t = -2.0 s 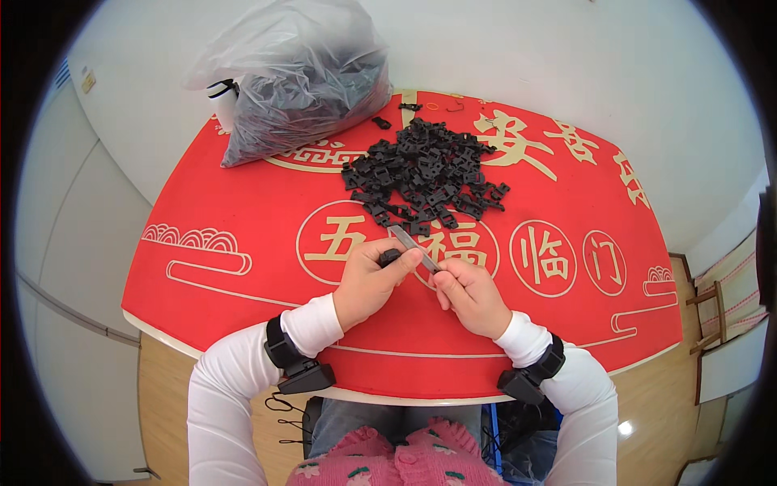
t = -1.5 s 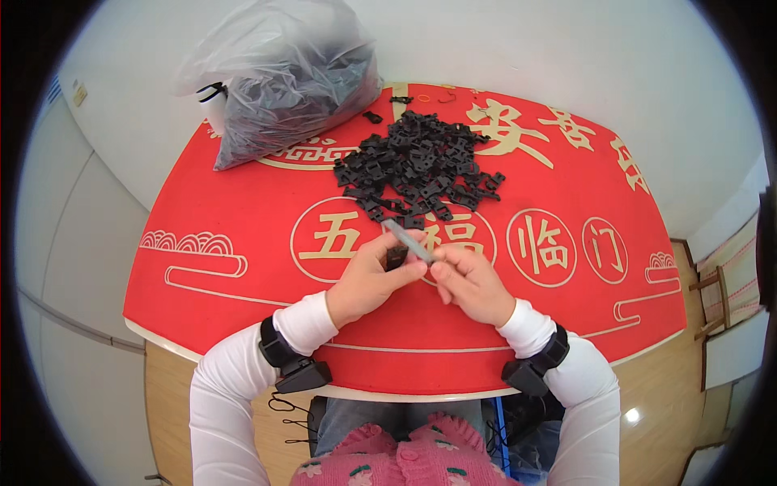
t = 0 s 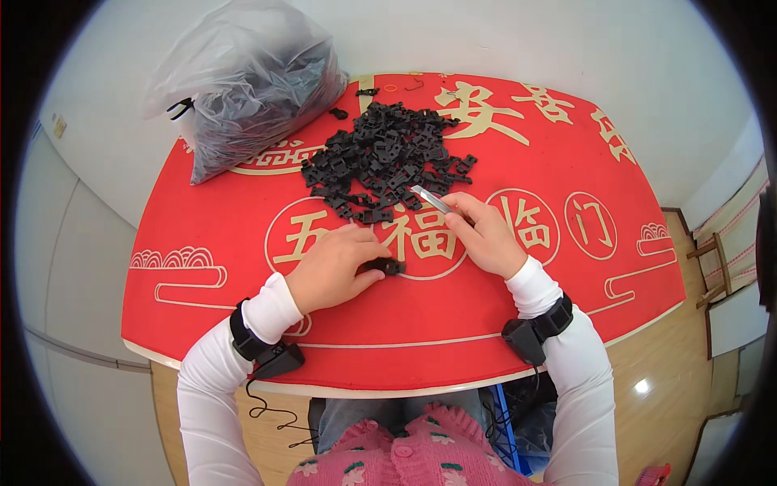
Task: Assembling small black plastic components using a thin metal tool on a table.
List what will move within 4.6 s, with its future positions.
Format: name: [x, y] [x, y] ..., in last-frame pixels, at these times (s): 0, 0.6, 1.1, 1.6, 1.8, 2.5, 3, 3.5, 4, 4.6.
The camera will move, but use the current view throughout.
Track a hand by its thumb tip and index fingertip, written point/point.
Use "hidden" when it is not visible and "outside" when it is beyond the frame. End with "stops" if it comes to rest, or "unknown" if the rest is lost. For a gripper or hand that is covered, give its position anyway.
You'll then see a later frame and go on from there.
thin metal blade: [432, 200] [432, 262] [431, 263] [430, 263] [429, 264] [429, 266] [428, 264] [427, 265] [426, 268] hidden
right hand: [447, 217]/[440, 207] [452, 271]/[438, 254] [456, 272]/[442, 254] [457, 272]/[443, 253] [456, 272]/[442, 254] [454, 273]/[438, 254] [455, 272]/[441, 252] [449, 274]/[440, 258] [452, 274]/[436, 256] unknown

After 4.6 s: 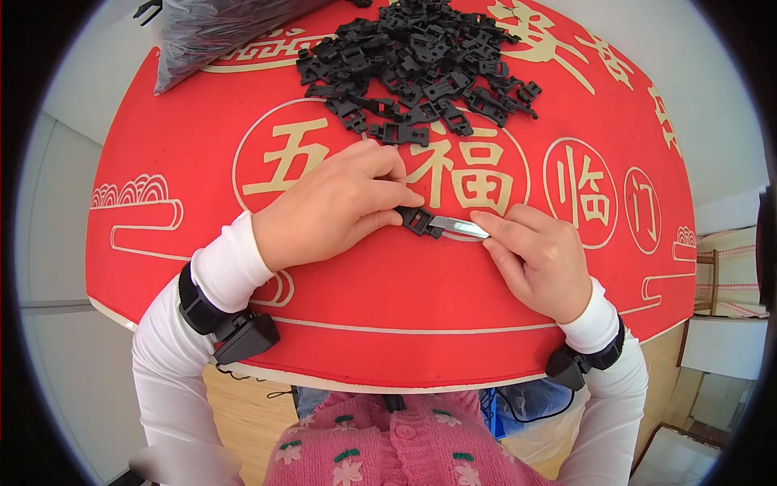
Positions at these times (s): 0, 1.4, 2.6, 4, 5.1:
thin metal blade: hidden [462, 245] [463, 219] [460, 206] [457, 218]
left hand: [387, 220]/[412, 201] [384, 212]/[411, 193] [393, 230]/[397, 205] [387, 228]/[383, 207] [397, 236]/[379, 234]

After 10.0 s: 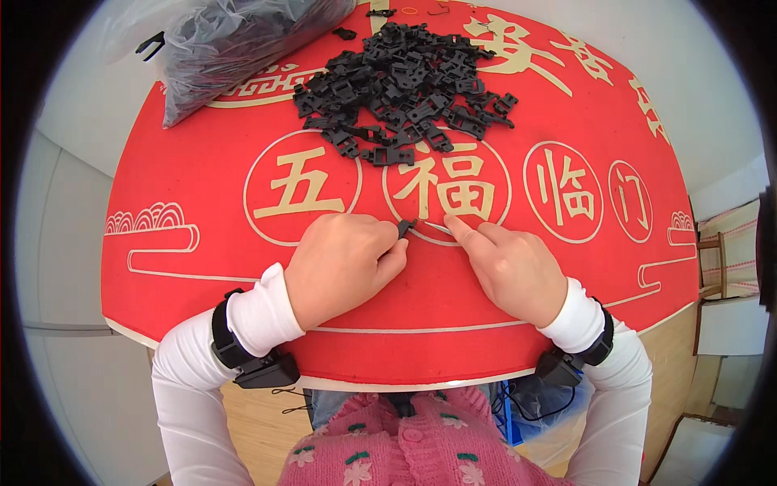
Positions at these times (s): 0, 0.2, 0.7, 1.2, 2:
right hand: [480, 254]/[457, 219] [483, 244]/[460, 209] [476, 254]/[444, 218] stops

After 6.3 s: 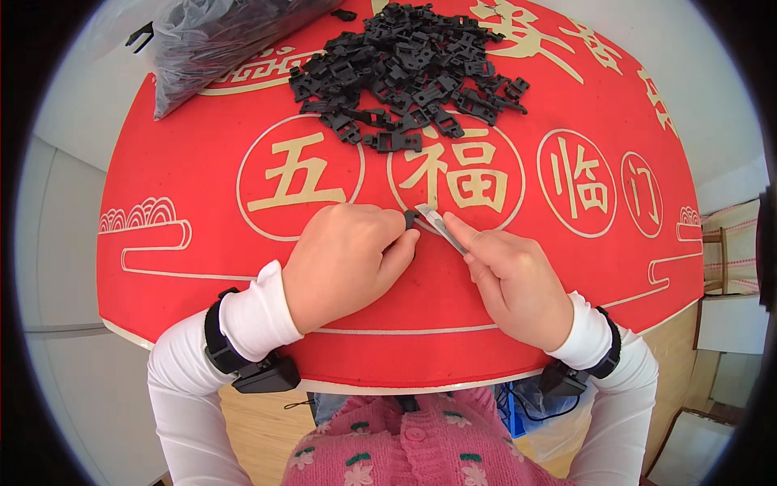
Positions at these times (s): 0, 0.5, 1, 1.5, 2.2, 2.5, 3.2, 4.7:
thin metal blade: [442, 228] [466, 210] [491, 179] [573, 156] [558, 154] [560, 149] [544, 143] [489, 173]
black plastic buckle: [409, 219] [416, 240] [401, 244] stops
white bottle with black lid: hidden [146, 53] [146, 53] [172, 61] [123, 109] [106, 186] [94, 228] [94, 228]
left hand: [406, 238]/[383, 247] [414, 242]/[384, 250] [201, 147]/[185, 139] [152, 51]/[133, 43] [114, 94]/[106, 82] [84, 162]/[82, 148] [133, 330]/[119, 310] [335, 477]/[335, 479]
right hand: [476, 262]/[450, 214] [491, 236]/[464, 197] [506, 205]/[486, 168] [576, 169]/[569, 143] [567, 166]/[557, 137] [568, 166]/[557, 133] [558, 169]/[545, 130] [511, 201]/[489, 162]

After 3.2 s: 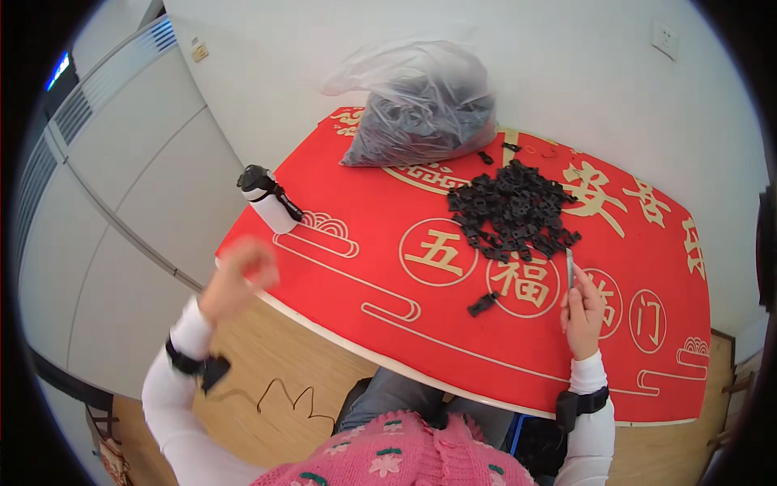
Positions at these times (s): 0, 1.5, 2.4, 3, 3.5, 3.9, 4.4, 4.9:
thin metal blade: [571, 271] [534, 282] [555, 285] [530, 288] [546, 279] [532, 266] [530, 257] [534, 259]
smartphone: hidden hidden [223, 245] [249, 244] [246, 248] [248, 244] [254, 247] [254, 247]
left hand: [276, 280]/[273, 262] [319, 482]/outside [201, 263]/[205, 273] [237, 260]/[233, 274] [244, 271]/[239, 283] [250, 264]/[236, 270] [416, 307]/[399, 300] [479, 290]/[471, 278]
right hand: [575, 287]/[573, 264] [542, 300]/[536, 276] [556, 300]/[556, 272] [538, 303]/[535, 278] [551, 297]/[546, 275] [535, 289]/[536, 264] [536, 275]/[531, 251] [536, 278]/[534, 253]

